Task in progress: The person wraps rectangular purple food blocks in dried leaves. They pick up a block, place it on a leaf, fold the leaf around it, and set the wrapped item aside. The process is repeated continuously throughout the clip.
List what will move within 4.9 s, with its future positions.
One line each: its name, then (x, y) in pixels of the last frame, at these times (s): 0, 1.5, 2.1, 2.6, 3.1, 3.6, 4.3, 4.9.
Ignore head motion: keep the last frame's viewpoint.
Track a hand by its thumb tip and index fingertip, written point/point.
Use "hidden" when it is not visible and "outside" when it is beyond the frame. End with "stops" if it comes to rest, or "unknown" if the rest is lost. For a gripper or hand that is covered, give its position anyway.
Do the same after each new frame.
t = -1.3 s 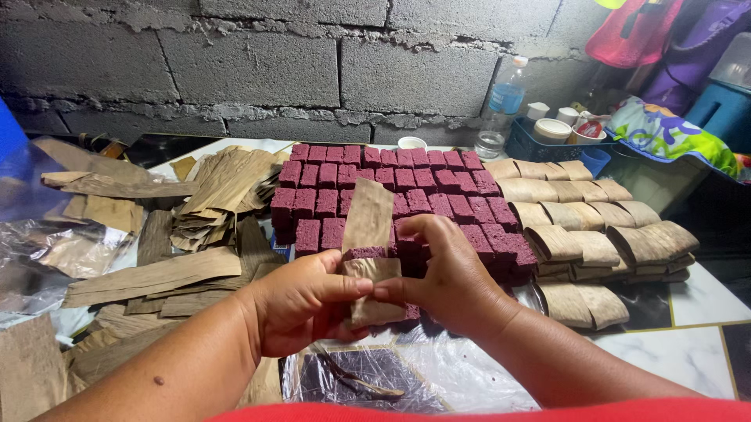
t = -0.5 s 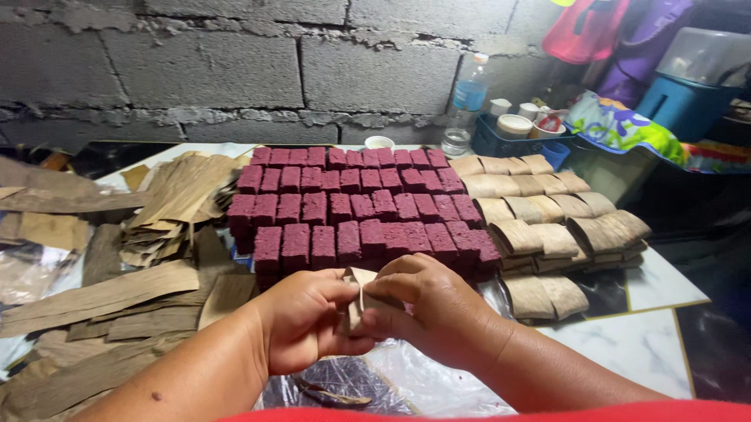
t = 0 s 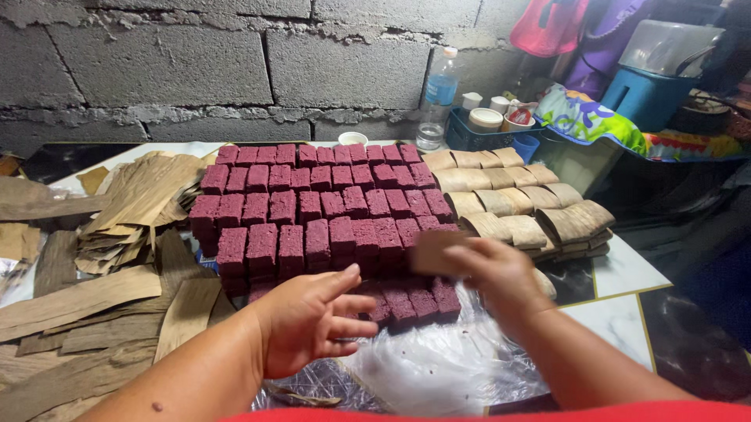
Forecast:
dried leaf wrapper: (439, 252) (539, 284) stops
pale dried leaf wrapper: (188, 314) (168, 347) (198, 282) (247, 306) (263, 318) (293, 290) (252, 289) (237, 247)
purple food block: (446, 298) (446, 298) (446, 298) (443, 292) (442, 287) (344, 256) (248, 257) (276, 251)
left hand: (356, 264)/(360, 279) (157, 345)/(139, 329) (172, 262)/(173, 247) (210, 288)/(230, 278) (255, 293)/(260, 279) (279, 260)/(314, 259) (196, 217)/(270, 225) (262, 249)/(308, 252)
right hand: (456, 254)/(455, 248) (413, 277)/(425, 258) (444, 298)/(458, 276) (443, 316)/(453, 277) (442, 306)/(454, 269) (348, 271)/(370, 238) (305, 371)/(275, 257) (305, 289)/(318, 256)

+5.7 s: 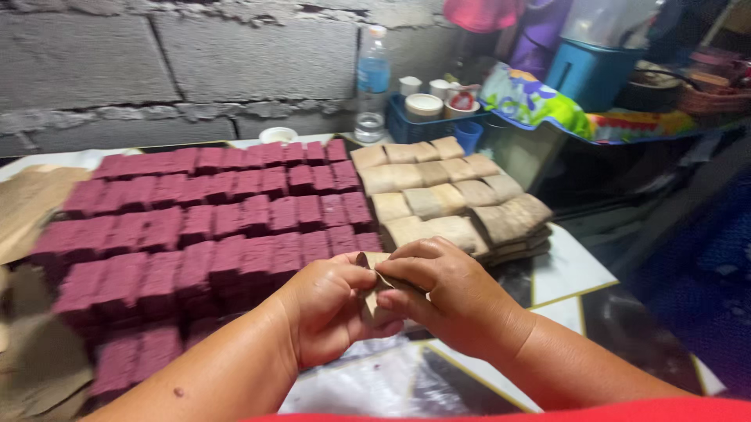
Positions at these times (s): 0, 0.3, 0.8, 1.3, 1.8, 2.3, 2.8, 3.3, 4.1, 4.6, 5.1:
pale dried leaf wrapper: (375, 287) (455, 264) (483, 249) (479, 242) (476, 235) (479, 227) stops
brown ridged dried leaf wrapper: outside outside outside outside outside outside outside outside outside outside (6, 387)
left hand: (379, 277)/(405, 261) (444, 229)/(468, 254) (453, 274)/(449, 239) (449, 262)/(442, 234) (447, 265)/(442, 234) (469, 267)/(489, 236) (500, 293)/(490, 254) (476, 289)/(474, 258) (246, 365)/(253, 332) outside outside
right hand: (385, 306)/(381, 272) (476, 288)/(472, 250) (507, 249)/(500, 259) (493, 247)/(485, 252) (485, 240)/(481, 245) (506, 230)/(504, 244) (514, 237)/(517, 249) (493, 234)/(488, 244) (327, 292)/(328, 301) (294, 309)/(291, 323) (288, 312)/(294, 309)

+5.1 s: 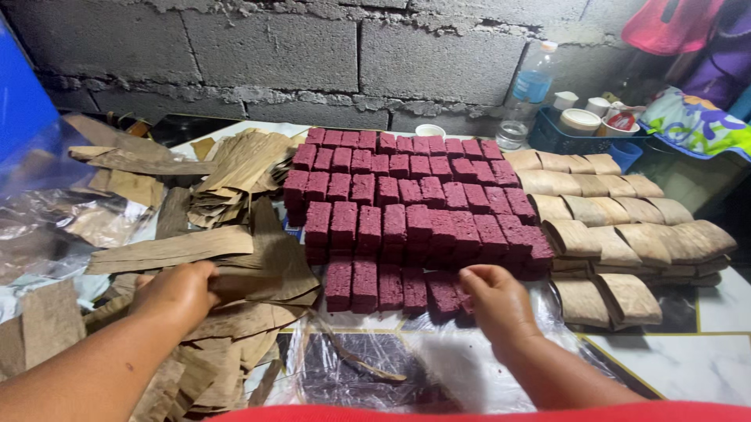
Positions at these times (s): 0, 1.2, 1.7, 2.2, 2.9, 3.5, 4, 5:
brown ridged dried leaf wrapper: (223, 285) (338, 290) (355, 296) (366, 279) (368, 267) (383, 234) (395, 291) (526, 271)
purple food block: hidden (500, 296) (499, 290) (460, 260) (353, 245) (378, 243) hidden hidden
left hand: (213, 304)/(214, 285) (328, 259)/(338, 263) (339, 258)/(354, 266) (341, 239)/(374, 259) (311, 200)/(367, 216) (377, 252)/(393, 243) (394, 289)/(407, 269) (414, 228)/(420, 259)
right hand: (463, 273)/(462, 273) (490, 324)/(507, 276) (499, 309)/(506, 277) (461, 273)/(476, 255) (396, 331)/(402, 220) (393, 275)/(415, 237) (404, 256)/(398, 243) (544, 271)/(539, 269)

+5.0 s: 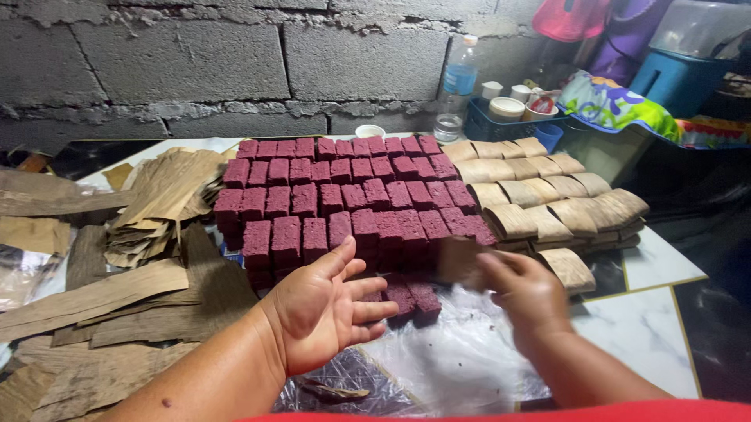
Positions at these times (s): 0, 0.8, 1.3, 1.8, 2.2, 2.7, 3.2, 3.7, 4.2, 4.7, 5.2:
brown ridged dried leaf wrapper: (461, 263) (526, 270) (515, 261) (524, 272) stops
tan dried leaf wrapper: (100, 375) (100, 375) (122, 371) (144, 361) (192, 299) (264, 299) (286, 296) (265, 296) (272, 244) (309, 273) (293, 299)
purple food block: (424, 295) (424, 295) (424, 295) (424, 295) (420, 288) (396, 259) (318, 273) (286, 267) (309, 259) (330, 268) hidden
left hand: (345, 237)/(361, 265) (326, 290)/(334, 300) (160, 370)/(172, 335) (162, 371)/(178, 346) (183, 269)/(211, 276) (251, 265)/(294, 272) (259, 231)/(325, 250) (224, 221)/(307, 239) (321, 285)/(330, 262) (325, 296)/(334, 281) (322, 299)/(334, 287)
right hand: (481, 258)/(478, 257) (546, 267)/(542, 279) (514, 243)/(520, 266) (423, 273)/(446, 264) (411, 314)/(431, 274) (405, 277)/(420, 257) (311, 309)/(342, 249) (339, 333)/(325, 302) (334, 288)/(352, 272) (358, 226)/(369, 210) (326, 315)/(318, 301)

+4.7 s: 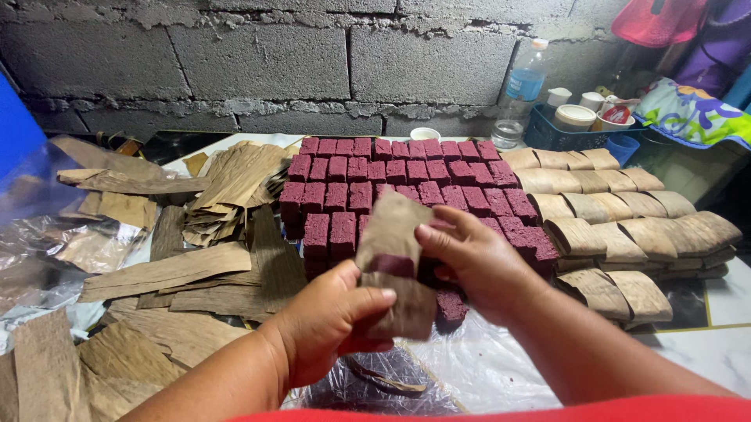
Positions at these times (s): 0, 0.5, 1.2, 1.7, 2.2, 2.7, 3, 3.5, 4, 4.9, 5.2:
tan dried leaf wrapper: (395, 267) (379, 291) (421, 302) (435, 300) (522, 311) (594, 344) (597, 344) (603, 344) stops
light dried leaf wrapper: hidden hidden hidden hidden (323, 261) (374, 335) (370, 292) (390, 362) (384, 343) (272, 242) (311, 280)
dark ridged dried leaf strip: hidden hidden (154, 323) (177, 324) (351, 203) (413, 226) (429, 267) (401, 312) (440, 281) (379, 389) (379, 389)
left hand: (389, 293)/(397, 280) (383, 296)/(394, 286) (251, 333)/(233, 314) (234, 335)/(232, 323) (326, 158)/(317, 154) (361, 166)/(352, 167) (376, 193)/(366, 190) (290, 223)/(286, 225) (381, 366)/(381, 346) (273, 255)/(252, 258) (305, 270)/(316, 266)
right hand: (424, 228)/(431, 213) (391, 311)/(383, 297) (437, 299)/(435, 286) (456, 290)/(446, 285) (549, 308)/(543, 314) (615, 336)/(627, 341) (491, 265)/(478, 238) (405, 303)/(401, 304) (445, 262)/(438, 266) (438, 320)/(459, 275) (446, 314)/(462, 275)

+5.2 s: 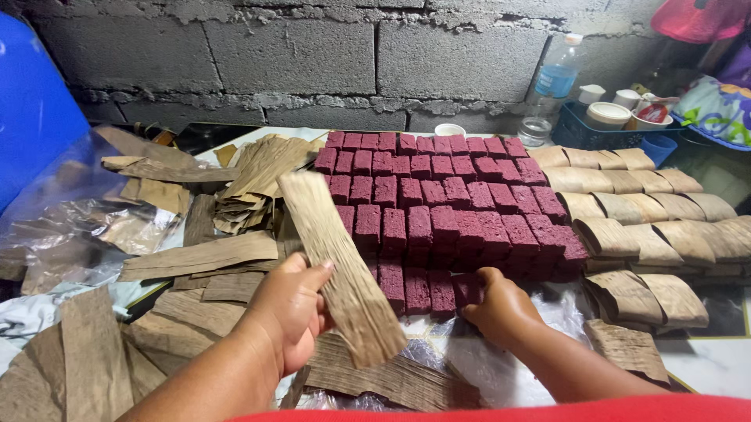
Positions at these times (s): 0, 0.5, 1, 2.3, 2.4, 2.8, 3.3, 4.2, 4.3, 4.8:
purple food block: (467, 291) (410, 252) (389, 266) (430, 284) (437, 297) hidden hidden hidden hidden hidden
light dried leaf wrapper: (340, 270) (397, 291) (398, 294) (440, 285) (450, 298) (469, 316) (590, 304) (656, 339) stops
left hand: (330, 261)/(341, 257) (364, 264)/(394, 269) (351, 230)/(400, 253) (431, 309)/(439, 281) (438, 319)/(445, 290) (455, 310)/(461, 297) (530, 268)/(549, 302) (626, 323)/(633, 358) (608, 328)/(601, 348) (407, 353)/(413, 328)
right hand: (466, 312)/(484, 274) (415, 276)/(441, 233) (384, 301)/(422, 231) (447, 249)/(466, 197) (456, 244)/(455, 212) (468, 322)/(464, 308) (577, 316)/(568, 301) (661, 337)/(654, 342) (669, 324)/(675, 324) (525, 304)/(537, 280)

